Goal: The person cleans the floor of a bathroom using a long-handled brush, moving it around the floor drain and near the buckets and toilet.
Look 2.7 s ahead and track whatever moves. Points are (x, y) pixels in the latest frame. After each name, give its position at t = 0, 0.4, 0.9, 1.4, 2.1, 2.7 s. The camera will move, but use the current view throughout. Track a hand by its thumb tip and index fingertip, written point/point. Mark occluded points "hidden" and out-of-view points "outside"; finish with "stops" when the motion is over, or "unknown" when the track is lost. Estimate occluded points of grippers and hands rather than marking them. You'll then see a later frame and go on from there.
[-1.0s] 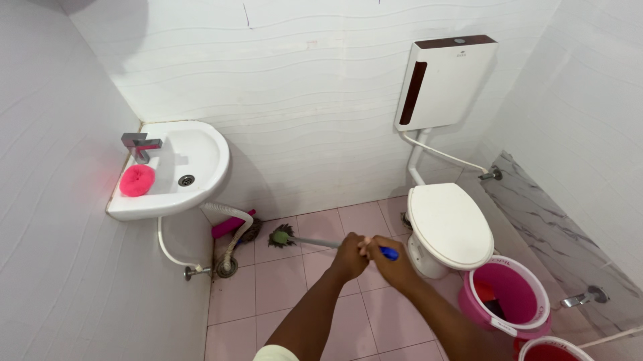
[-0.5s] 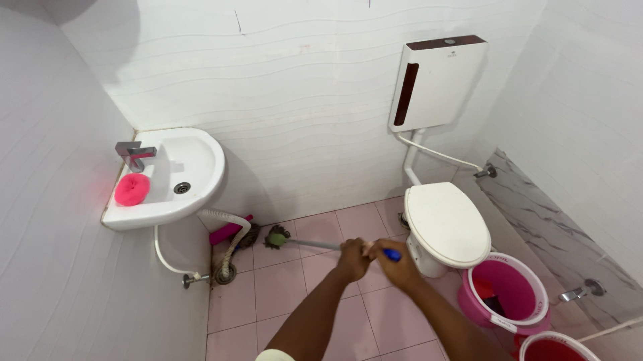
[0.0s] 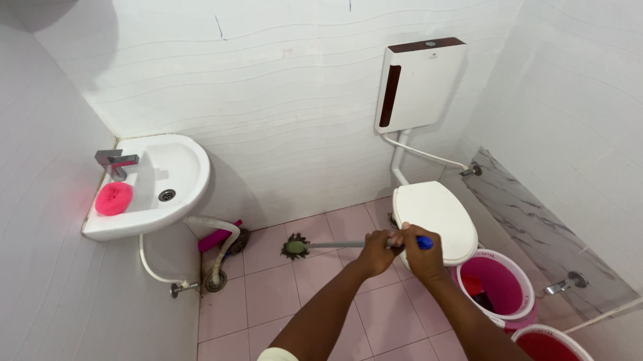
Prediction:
long-handled brush with green head and blue grip: (354, 245) (331, 252) (365, 243) (363, 247) (361, 249) (371, 249)
left hand: (404, 245)/(397, 247) (366, 264)/(358, 261) (403, 243)/(404, 234) (395, 254)/(402, 253) (403, 259)/(394, 262) (411, 258)/(406, 261)
right hand: (405, 225)/(399, 242) (364, 258)/(360, 264) (416, 220)/(411, 237) (411, 239)/(404, 246) (404, 251)/(403, 259) (413, 242)/(408, 258)

